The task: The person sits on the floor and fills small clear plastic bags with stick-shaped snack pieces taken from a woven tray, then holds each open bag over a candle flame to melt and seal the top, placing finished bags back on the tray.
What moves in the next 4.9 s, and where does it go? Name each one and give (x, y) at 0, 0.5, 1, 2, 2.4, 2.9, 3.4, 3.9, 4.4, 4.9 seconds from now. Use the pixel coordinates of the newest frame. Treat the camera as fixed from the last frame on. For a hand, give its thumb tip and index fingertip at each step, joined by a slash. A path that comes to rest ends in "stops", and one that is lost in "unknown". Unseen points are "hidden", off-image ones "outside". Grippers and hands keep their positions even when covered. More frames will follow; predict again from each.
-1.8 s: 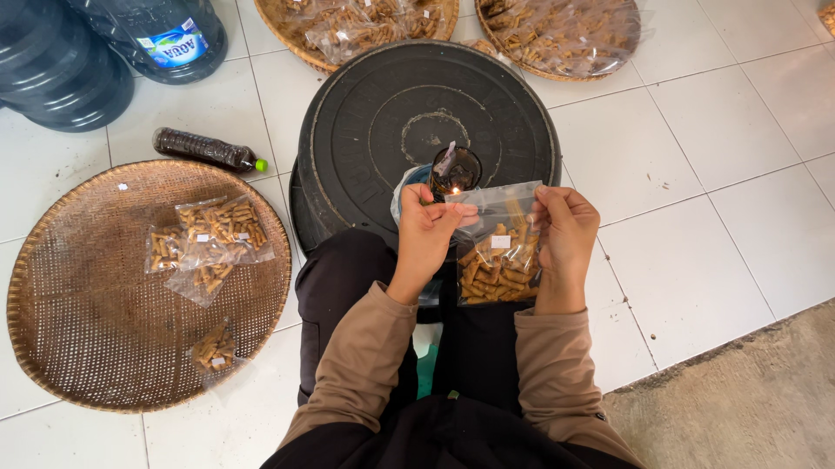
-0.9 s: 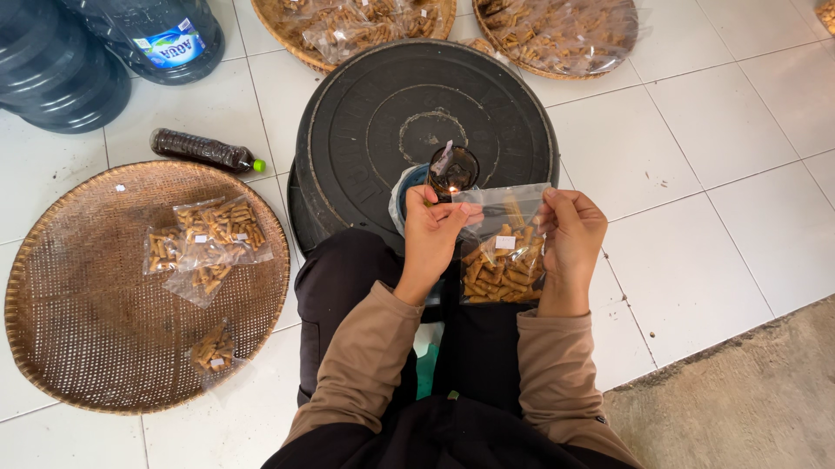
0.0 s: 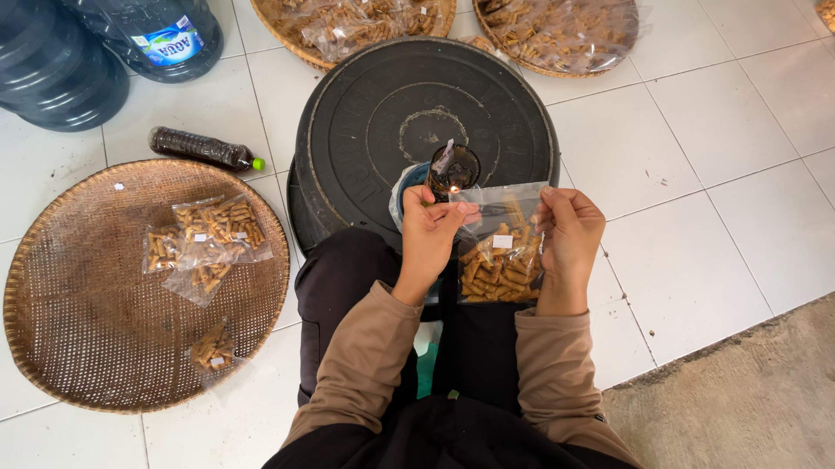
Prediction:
clear bag of snack sticks with white label: (500, 250) (493, 250) (485, 248) (467, 248) (464, 252) (461, 253) (458, 253) (456, 252) (457, 253) (471, 247)
left hand: (460, 203)/(436, 199) (451, 205)/(427, 203) (441, 207)/(418, 205) (420, 215)/(398, 212) (415, 221)/(393, 216) (411, 223)/(390, 217) (405, 225)/(386, 219) (401, 225)/(382, 220) (407, 222)/(387, 215) (427, 211)/(406, 204)
right hand: (550, 189)/(546, 195) (540, 187)/(537, 196) (528, 185)/(525, 193) (501, 183)/(498, 189) (492, 185)/(491, 193) (488, 186)/(487, 194) (483, 185)/(483, 192) (478, 186)/(478, 193) (485, 186)/(485, 193) (506, 183)/(506, 191)

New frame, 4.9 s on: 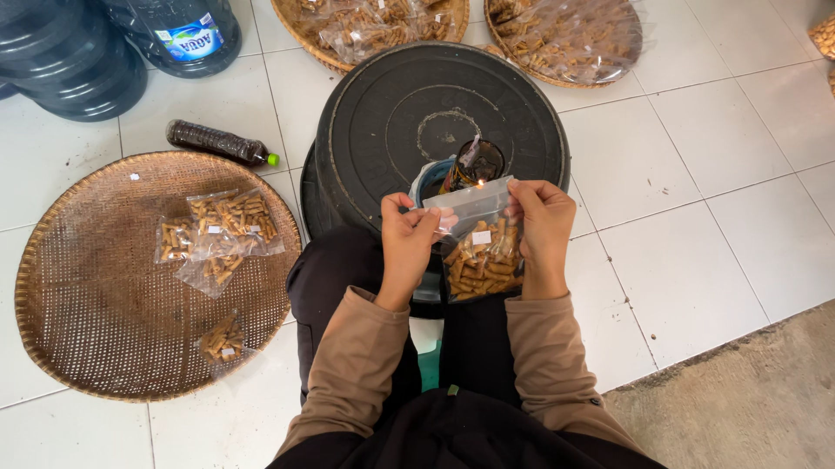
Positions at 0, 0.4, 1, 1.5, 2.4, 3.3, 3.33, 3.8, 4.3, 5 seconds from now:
clear bag of snack sticks with white label: (480, 245) (499, 256) (491, 270) (438, 272) (376, 319) (175, 314) stops
small clear bag of snack sticks: (223, 343) (223, 343) (223, 343) (223, 343) (223, 343) (223, 343) (223, 343) (193, 325) (378, 303) (453, 313)
left hand: (434, 210)/(414, 203) (458, 217)/(442, 210) (455, 260)/(432, 248) (402, 264)/(379, 254) (333, 281)/(357, 281) (262, 341)/(207, 386) (256, 342)/(213, 381) (156, 313)/(159, 306) (319, 297)/(336, 309) (429, 280)/(455, 264)
right hand: (514, 182)/(514, 190) (551, 207)/(546, 209) (440, 306)/(454, 245) (493, 269)/(505, 233) (406, 236)/(382, 227) (467, 232)/(447, 231) (466, 232)/(445, 231) (442, 247)/(434, 241) (437, 260)/(405, 259) (483, 270)/(448, 262)

